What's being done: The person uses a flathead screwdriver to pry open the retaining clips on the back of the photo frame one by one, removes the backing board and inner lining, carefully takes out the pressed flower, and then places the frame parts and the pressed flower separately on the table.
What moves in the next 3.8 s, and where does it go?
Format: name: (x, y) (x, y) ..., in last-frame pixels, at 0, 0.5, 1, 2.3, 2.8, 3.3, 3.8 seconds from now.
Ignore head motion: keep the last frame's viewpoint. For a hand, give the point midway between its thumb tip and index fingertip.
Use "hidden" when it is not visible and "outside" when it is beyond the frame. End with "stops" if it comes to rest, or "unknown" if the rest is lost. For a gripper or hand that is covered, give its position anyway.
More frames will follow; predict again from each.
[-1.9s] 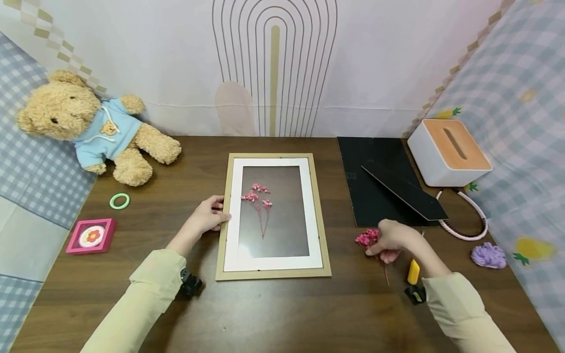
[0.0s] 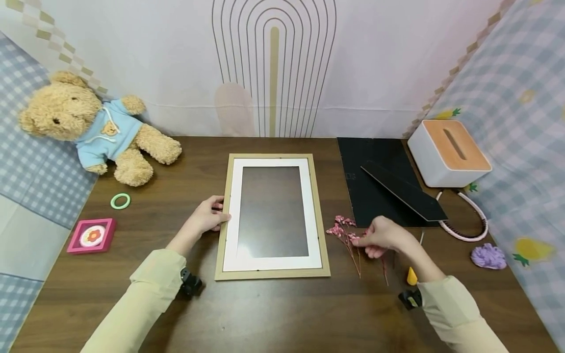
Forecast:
white mat board: (273, 213) (273, 212) (279, 207) (280, 210) (274, 209) (272, 210) (253, 207)
left hand: (230, 206) (231, 207) (237, 201) (258, 261) (249, 258) (237, 219) (218, 222)
right hand: (359, 245) (321, 183) stops

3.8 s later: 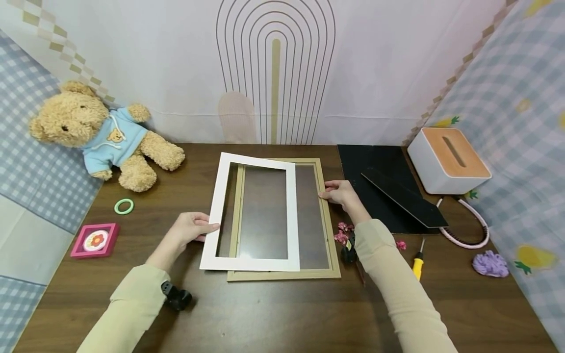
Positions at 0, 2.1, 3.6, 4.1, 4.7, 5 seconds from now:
white mat board: (254, 212) (184, 236) stops
left hand: (219, 226) (163, 238) (250, 195) (250, 198) stops
right hand: (323, 189) (326, 189) (329, 189) (303, 196) (256, 247) (255, 249)

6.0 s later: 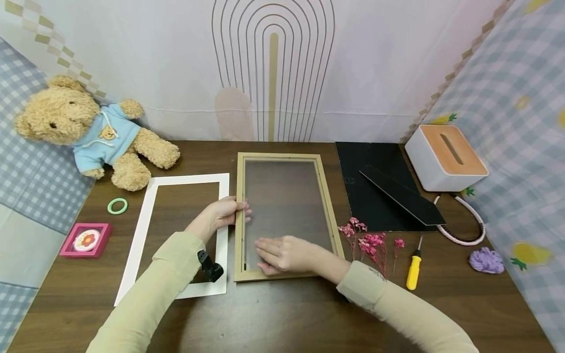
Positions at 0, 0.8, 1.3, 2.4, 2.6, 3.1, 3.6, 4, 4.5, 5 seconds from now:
wooden photo frame: (285, 215) (286, 212) (285, 212) (284, 213) (284, 212) (284, 212) (283, 214) (284, 219) (287, 240) (291, 271)
clear plastic sheet: (286, 213) (286, 210) (285, 207) (285, 208) (284, 209) (286, 195) (293, 197) (297, 189) (304, 188) (331, 174)
left hand: (253, 203) (253, 204) (251, 204) (249, 205) (249, 205) (248, 205) (247, 209) (243, 215) (242, 229) (243, 249)
right hand: (258, 256) (331, 252) (338, 253) (336, 236) (329, 225) (330, 226) (343, 203) (348, 198) (350, 200) (381, 170)

